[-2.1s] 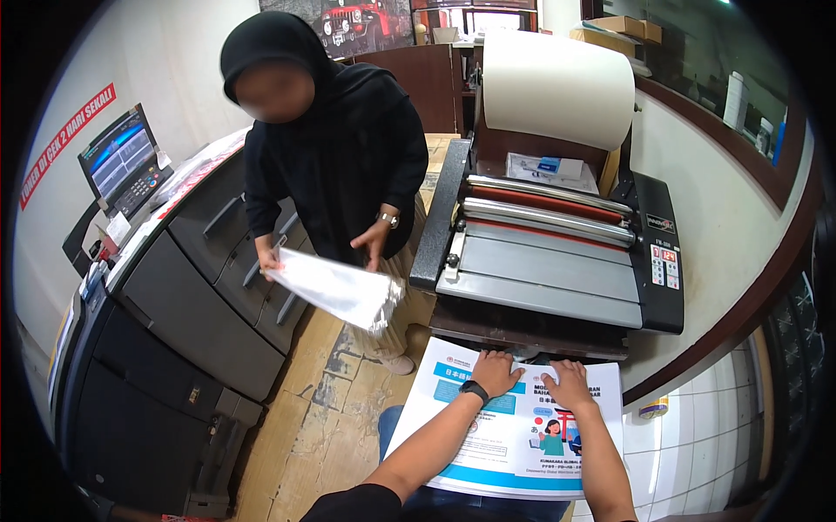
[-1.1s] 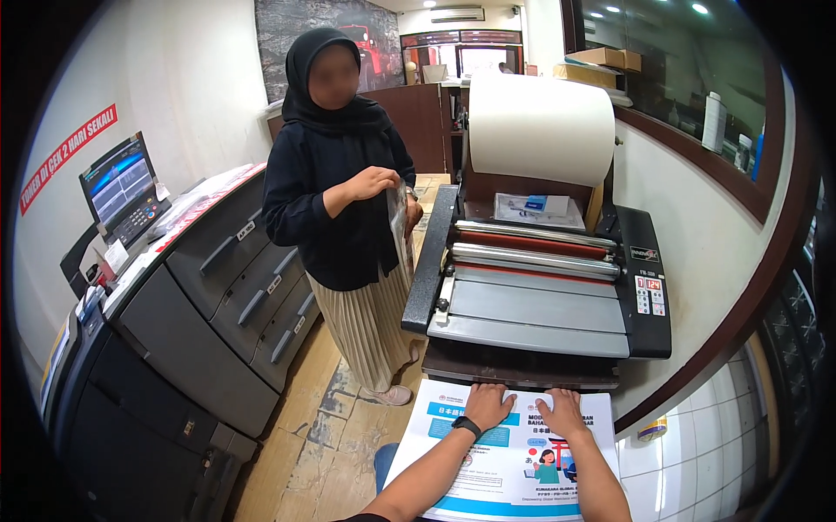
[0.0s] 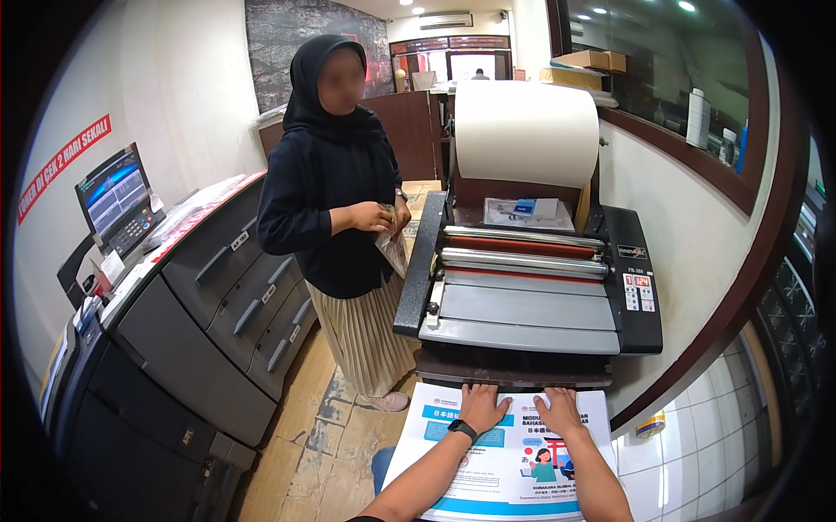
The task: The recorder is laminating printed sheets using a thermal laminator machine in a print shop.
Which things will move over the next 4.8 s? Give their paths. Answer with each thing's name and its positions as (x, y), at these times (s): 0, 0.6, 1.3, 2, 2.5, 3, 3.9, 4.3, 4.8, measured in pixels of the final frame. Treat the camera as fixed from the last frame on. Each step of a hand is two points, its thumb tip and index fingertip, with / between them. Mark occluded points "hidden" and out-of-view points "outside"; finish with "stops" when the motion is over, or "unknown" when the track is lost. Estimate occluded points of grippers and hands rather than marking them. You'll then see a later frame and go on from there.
printed blue and white cover sheet: (500, 455) (500, 455) (500, 455) (500, 455) (506, 456) (503, 453) (559, 452) (608, 450) (537, 404)
left hand: (509, 399)/(496, 389) (506, 400)/(494, 389) (500, 401)/(489, 397) (506, 402)/(500, 395) (503, 398)/(497, 394) (510, 405)/(503, 400) outside/(554, 518) (511, 419)/(515, 405) (474, 358)/(453, 318)
right hand: (537, 400)/(542, 393) (536, 399)/(541, 391) (533, 398)/(536, 388) (539, 404)/(545, 392) (544, 401)/(550, 391) (578, 403)/(583, 400) (603, 468)/(609, 458) (636, 443)/(639, 425) (635, 412)/(621, 421)

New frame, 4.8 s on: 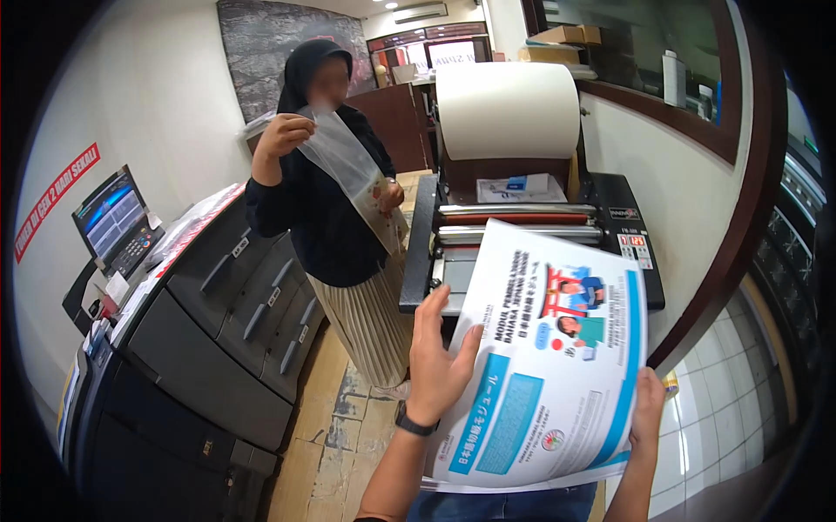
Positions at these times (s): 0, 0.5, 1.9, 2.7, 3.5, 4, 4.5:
printed blue and white cover sheet: (542, 365) (533, 361) (526, 368) (530, 361) (522, 354) stops
printed blue and white cover sheet: hidden hidden (545, 427) (615, 477) (532, 423) stops
left hand: (475, 328)/(449, 291) (521, 304)/(505, 277) (496, 308)/(484, 287) (490, 291)/(471, 271) (501, 294)/(482, 271) (496, 306)/(475, 278) (500, 313)/(481, 280)
right hand: (642, 368)/(630, 378) (617, 350)/(623, 350) (600, 357)/(584, 356) (676, 498)/(673, 498) (626, 393)/(626, 377) (641, 265)/(637, 258) (634, 267)/(629, 263)

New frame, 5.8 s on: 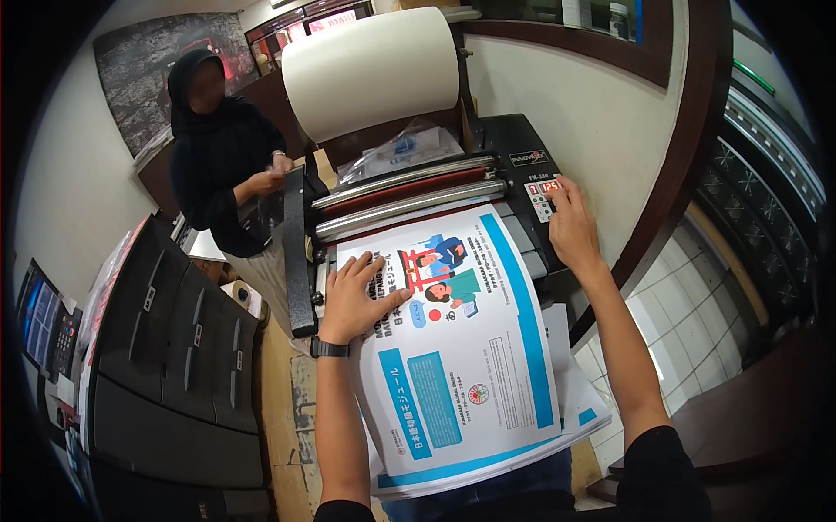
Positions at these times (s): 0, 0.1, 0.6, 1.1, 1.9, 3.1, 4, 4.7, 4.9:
left hand: (408, 299)/(378, 261) (409, 298)/(379, 260) (409, 290)/(378, 263) (414, 278)/(387, 255) (415, 282)/(388, 260) unknown
right hand: (557, 211)/(551, 195) (557, 212)/(551, 193) (453, 288)/(460, 248) (443, 287)/(454, 250) (531, 235)/(541, 208) stops

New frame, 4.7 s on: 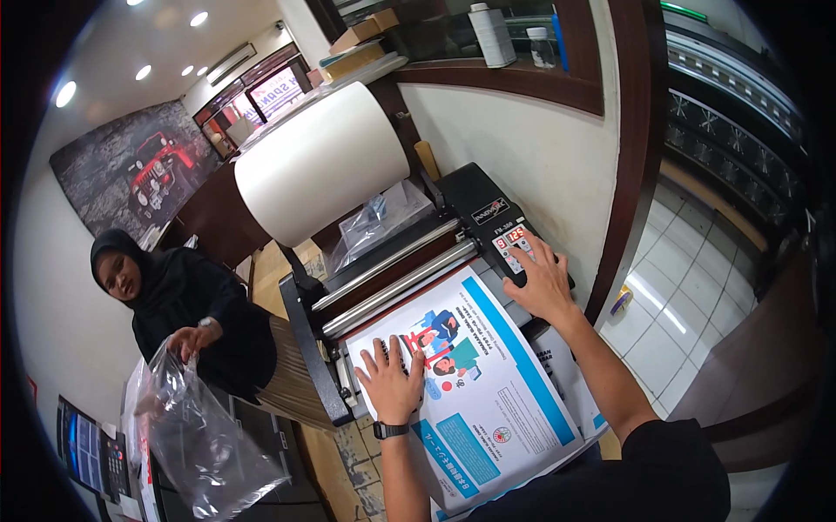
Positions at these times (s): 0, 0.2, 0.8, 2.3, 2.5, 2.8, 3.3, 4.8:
right hand: (511, 282)/(514, 251) (510, 284)/(514, 254) (509, 254)/(533, 238) (505, 252)/(528, 234) (505, 253)/(529, 234) (506, 253)/(528, 236) (506, 251)/(529, 232) (462, 310)/(465, 275)

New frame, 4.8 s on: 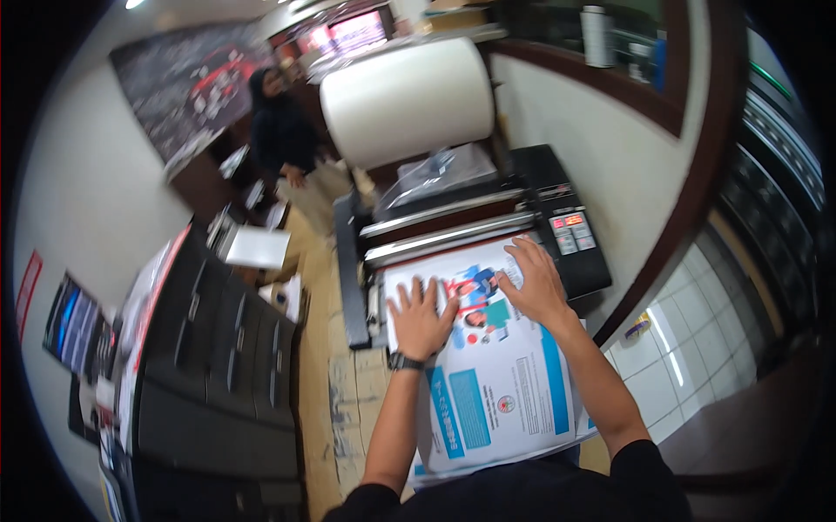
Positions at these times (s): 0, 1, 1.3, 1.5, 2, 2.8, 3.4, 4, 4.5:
printed blue and white cover sheet: (483, 358) (486, 355) (484, 355) (484, 354) (480, 347) (478, 343) (476, 337) (476, 330) (476, 327)
right hand: (504, 274)/(515, 242) (479, 295)/(495, 257) unknown

